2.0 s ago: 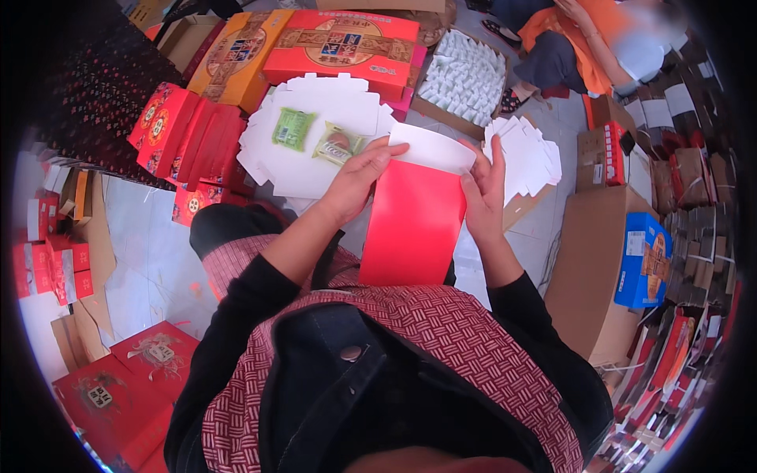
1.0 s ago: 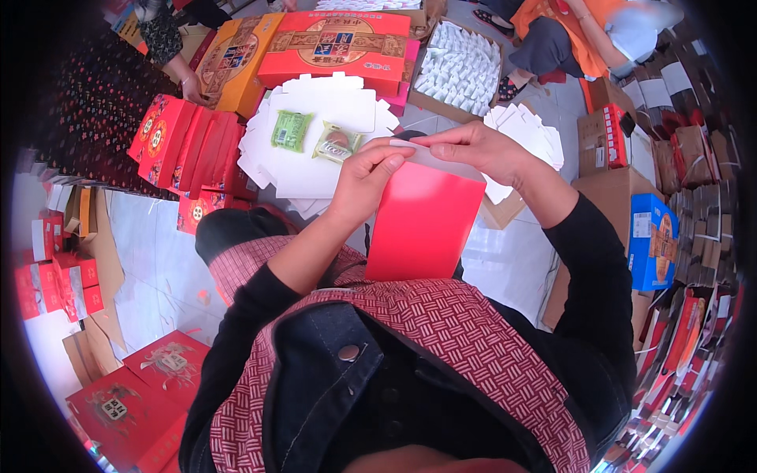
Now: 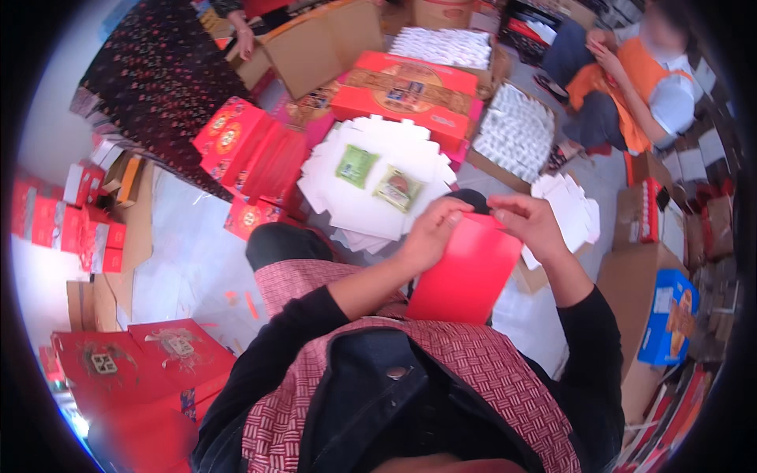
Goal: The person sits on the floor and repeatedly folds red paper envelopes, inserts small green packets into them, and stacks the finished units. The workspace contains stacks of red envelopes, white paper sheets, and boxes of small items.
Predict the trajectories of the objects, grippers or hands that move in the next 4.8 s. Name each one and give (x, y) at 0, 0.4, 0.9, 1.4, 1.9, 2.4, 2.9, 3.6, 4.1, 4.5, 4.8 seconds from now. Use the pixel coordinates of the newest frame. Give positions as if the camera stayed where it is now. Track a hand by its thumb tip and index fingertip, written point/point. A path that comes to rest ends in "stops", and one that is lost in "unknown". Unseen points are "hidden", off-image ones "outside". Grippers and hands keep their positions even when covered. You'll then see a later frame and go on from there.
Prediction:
red printed paper box: (465, 268) (465, 272) (460, 272) (462, 274) (458, 263) (291, 181) (250, 223) (243, 218) stops
stack of white box blanks: (376, 180) (376, 180) (376, 180) (376, 180) (376, 180) (376, 180) (376, 180) (376, 180) (364, 177) (369, 180) (355, 179)
yellow mooncake packet: (399, 188) (399, 188) (399, 188) (399, 188) (399, 188) (399, 188) (399, 188) (399, 188) (382, 204) (379, 208) (372, 194)
left hand: (457, 214)/(466, 210) (452, 213)/(462, 213) (448, 212)/(456, 214) (460, 234)/(463, 217) (445, 195)/(459, 202) (280, 225)/(260, 209) (246, 234)/(251, 241) (279, 229)/(273, 225) (283, 223)/(278, 221) stops
right hand: (495, 214)/(486, 204) (502, 221)/(492, 216) (511, 224)/(500, 221) (514, 247)/(505, 236) (499, 233)/(491, 216) (323, 242)/(321, 225) (352, 235)/(352, 212) (398, 190)/(413, 173) (411, 156)/(430, 137) (427, 155)/(439, 152) (421, 140)/(423, 130)

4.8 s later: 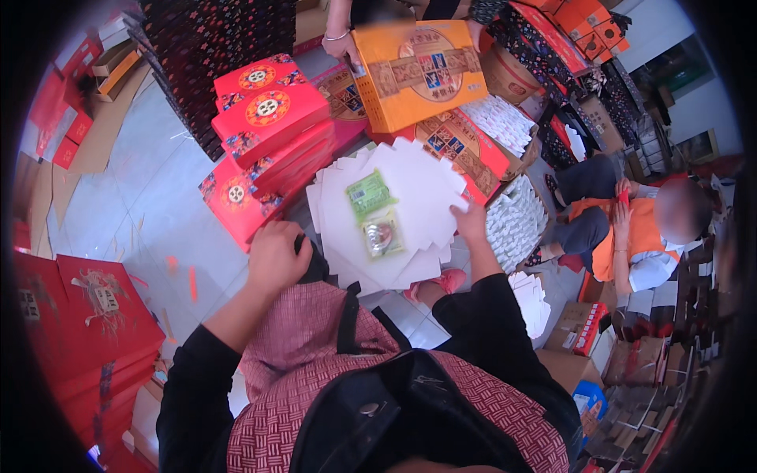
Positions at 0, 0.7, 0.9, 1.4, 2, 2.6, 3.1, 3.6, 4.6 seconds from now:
red paper box with white flaps: (408, 207) (510, 297) (496, 336) (507, 361) (484, 386) (461, 352) (457, 339) (453, 332) (427, 301)
stack of white box blanks: (381, 219) (383, 222) (383, 222) (383, 222) (383, 222) (383, 222) (379, 224) (370, 232) (356, 240)
green snack packet: (370, 195) (369, 198) (369, 198) (369, 198) (369, 198) (369, 198) (369, 198) (369, 198) (345, 211)
yellow mooncake packet: (382, 235) (412, 229) (412, 229) (412, 229) (412, 229) (412, 229) (412, 229) (412, 229) (393, 236)
left hand: (305, 241)/(297, 238) (411, 309)/(440, 287) (447, 362)/(467, 362) (466, 362)/(469, 353) (448, 396)/(465, 379) (418, 368)/(421, 365) (418, 350)/(421, 348) (411, 347)/(415, 346) (401, 316)/(403, 317)
right hand: (453, 208)/(457, 199) (581, 295)/(580, 280) (547, 329)/(549, 315) (515, 402)/(539, 386) (475, 407)/(468, 407) (449, 215)/(457, 222) (430, 241)/(436, 241) (433, 217)/(434, 215) (368, 155)/(357, 163)

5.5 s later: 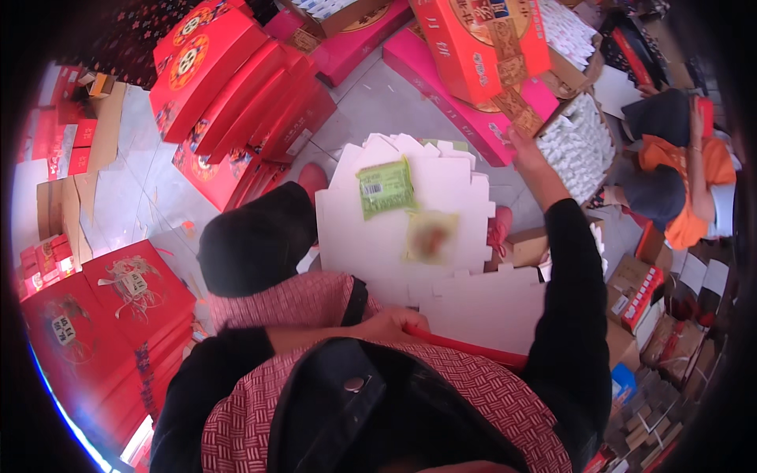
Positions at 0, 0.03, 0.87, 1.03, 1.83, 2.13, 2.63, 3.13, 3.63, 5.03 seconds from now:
red paper box with white flaps: (479, 322) (484, 327) (505, 471) outside (395, 277) (394, 280) (400, 289) (393, 292) (387, 324) (403, 355)
left hand: (425, 347)/(424, 344) (427, 352)/(426, 348) outside (380, 458)/(386, 461) (377, 303)/(377, 294) (370, 297)/(360, 265) (359, 280)/(349, 255) (357, 284)/(345, 247) (354, 302)/(346, 260) (343, 322)/(339, 323)
right hand: (508, 131)/(502, 128) (512, 138)/(506, 135) (609, 469)/(635, 435) outside (421, 317)/(423, 311) (405, 310)/(408, 307) (394, 304)/(396, 304) (398, 297)/(395, 297) (416, 328)/(419, 328) (481, 346)/(485, 340)

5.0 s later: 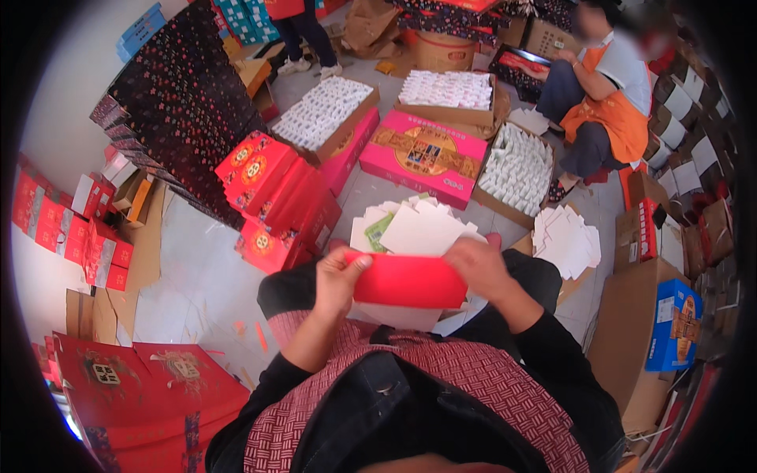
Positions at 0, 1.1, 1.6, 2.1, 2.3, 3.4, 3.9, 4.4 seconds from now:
red paper box with white flaps: (408, 278) (462, 313) (461, 317) (461, 317) (463, 318) (458, 318) stops
left hand: (364, 256)/(362, 258) (430, 283)/(430, 279) (441, 302)/(444, 298) (438, 300)/(441, 294) (437, 300)/(439, 294) (437, 303)/(443, 295) (434, 300)/(440, 295) (431, 298)/(439, 294)
right hand: (456, 257)/(460, 258) (474, 245)/(450, 262) (443, 275)/(432, 283) (444, 319)/(429, 287) (450, 316)/(430, 274) (446, 292)/(422, 276) (453, 300)/(435, 287) (461, 305)/(441, 291)

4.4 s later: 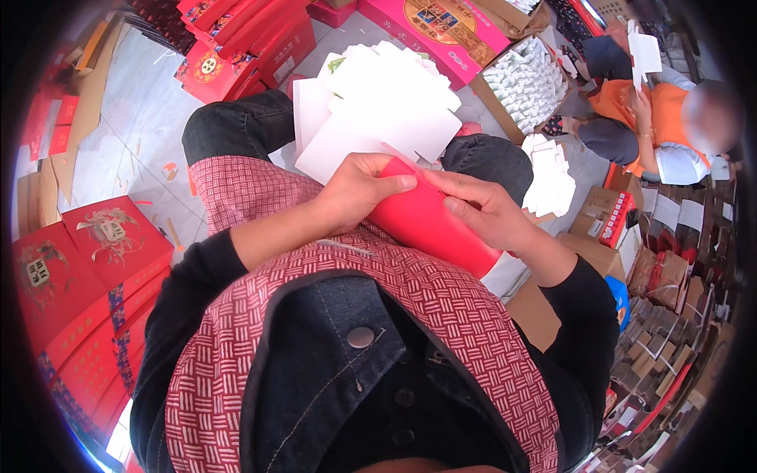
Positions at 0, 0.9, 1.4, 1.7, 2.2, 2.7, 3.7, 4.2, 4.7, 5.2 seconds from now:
red paper box with white flaps: (434, 219) (506, 139) (519, 145) (520, 144) (517, 140) (519, 144) (508, 174) (491, 191) (493, 195) (499, 202)
left hand: (412, 178)/(421, 176) (538, 114)/(530, 85) (507, 191)/(508, 184) (506, 189)/(507, 175) (498, 182)/(501, 172) (505, 189)/(505, 180) (504, 146)/(509, 99) (515, 136)/(519, 115) (512, 123)/(518, 123) (521, 134)/(527, 133)
right hand: (449, 203)/(428, 175) (519, 200)/(523, 175) (520, 213)/(529, 191) (537, 199)/(536, 180) (528, 192)/(534, 175) (529, 206)/(535, 184) (511, 211)/(544, 194) (542, 185)/(543, 168) (571, 181)/(562, 169) (544, 146)/(536, 139)

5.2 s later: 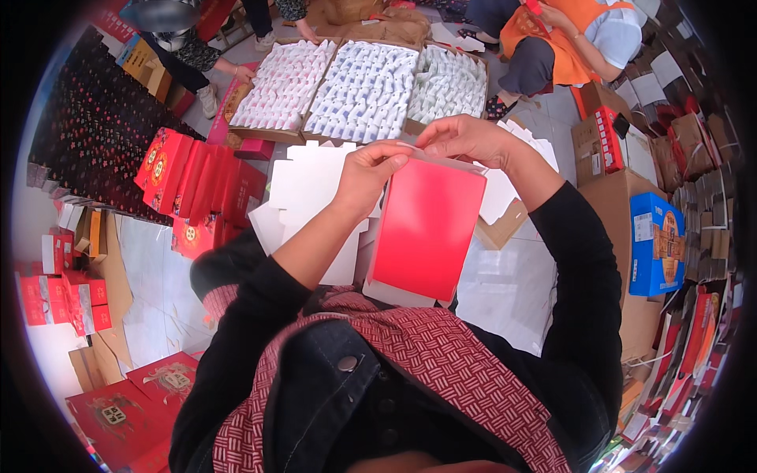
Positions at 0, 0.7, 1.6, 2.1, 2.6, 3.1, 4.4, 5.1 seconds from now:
red paper box with white flaps: (426, 227) (426, 226) (424, 225) (423, 225) (419, 228) (348, 213) (295, 170) (345, 150)
left hand: (404, 158)/(410, 152) (407, 164)/(401, 138) (403, 160)/(405, 151) (414, 169)/(411, 155) (406, 166)/(404, 159) (344, 166)/(338, 148) (238, 177)/(246, 169) (285, 196)/(289, 182)
right hand: (428, 151)/(423, 150) (430, 156)/(419, 146) (473, 162)/(463, 158) (453, 158)/(452, 160) (462, 180)/(459, 165) (364, 148)/(356, 130) (404, 75)/(399, 75) (457, 154)/(479, 115)

